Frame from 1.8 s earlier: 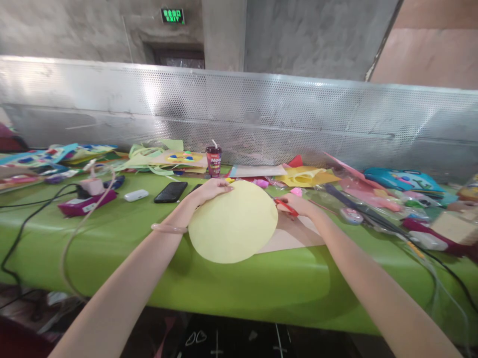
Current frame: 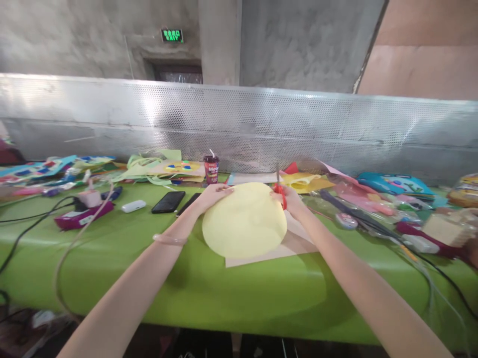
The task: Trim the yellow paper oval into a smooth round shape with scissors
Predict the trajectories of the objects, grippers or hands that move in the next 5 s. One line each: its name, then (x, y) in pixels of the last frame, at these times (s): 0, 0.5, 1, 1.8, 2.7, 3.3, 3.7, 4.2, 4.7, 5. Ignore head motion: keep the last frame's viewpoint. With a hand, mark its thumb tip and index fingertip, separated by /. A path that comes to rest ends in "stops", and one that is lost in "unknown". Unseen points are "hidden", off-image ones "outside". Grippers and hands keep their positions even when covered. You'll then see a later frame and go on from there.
yellow paper oval: (245, 221) (246, 190) stops
red-handled scissors: (279, 189) (295, 187) (285, 199) stops
left hand: (235, 192)/(234, 192) (226, 186)/(224, 186) (225, 184)/(225, 184) (225, 184)/(224, 184) (226, 185)/(225, 184) (226, 185)/(225, 184) stops
right hand: (272, 196)/(275, 196) (286, 188)/(291, 193) (281, 201)/(281, 203) (283, 202)/(287, 209) stops

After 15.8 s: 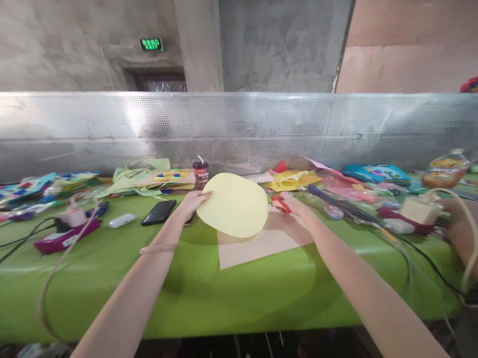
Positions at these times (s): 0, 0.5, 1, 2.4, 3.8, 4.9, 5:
yellow paper oval: (232, 205) (232, 209) (233, 211) (232, 211) (233, 212) (246, 232) (247, 233)
red-handled scissors: (277, 201) (278, 205) (277, 205) (277, 205) (277, 205) (265, 194) (265, 195)
left hand: (214, 194)/(214, 196) (216, 196)/(216, 199) (216, 197)/(216, 199) (217, 197)/(216, 198) (218, 196)/(216, 197) (230, 205)/(232, 208) (230, 205)/(233, 207)
right hand: (276, 206)/(282, 207) (277, 209)/(283, 208) (278, 210)/(282, 208) (277, 208)/(283, 208) (276, 208)/(281, 209) (259, 196)/(260, 200) (256, 201)/(259, 202)

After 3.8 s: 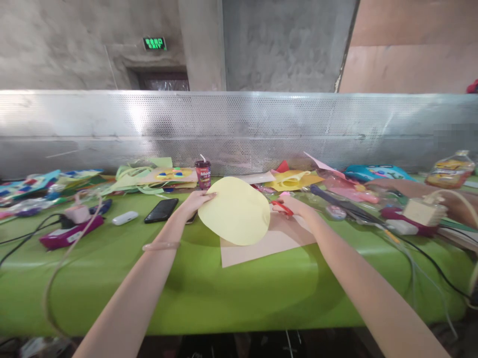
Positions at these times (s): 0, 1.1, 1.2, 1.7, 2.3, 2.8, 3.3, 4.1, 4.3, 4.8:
yellow paper oval: (235, 211) (248, 231) (249, 232) (245, 200) (236, 191) stops
red-handled scissors: (279, 205) (267, 194) (267, 194) (279, 185) (274, 192) (271, 197) stops
left hand: (220, 195)/(219, 196) (233, 204)/(234, 207) (232, 204)/(236, 206) (229, 197)/(229, 196) (221, 188)/(221, 187) stops
right hand: (278, 208)/(283, 209) (261, 196)/(262, 200) (258, 200)/(261, 202) (269, 187)/(277, 193) (269, 196)/(271, 197) (266, 201)/(266, 199) stops

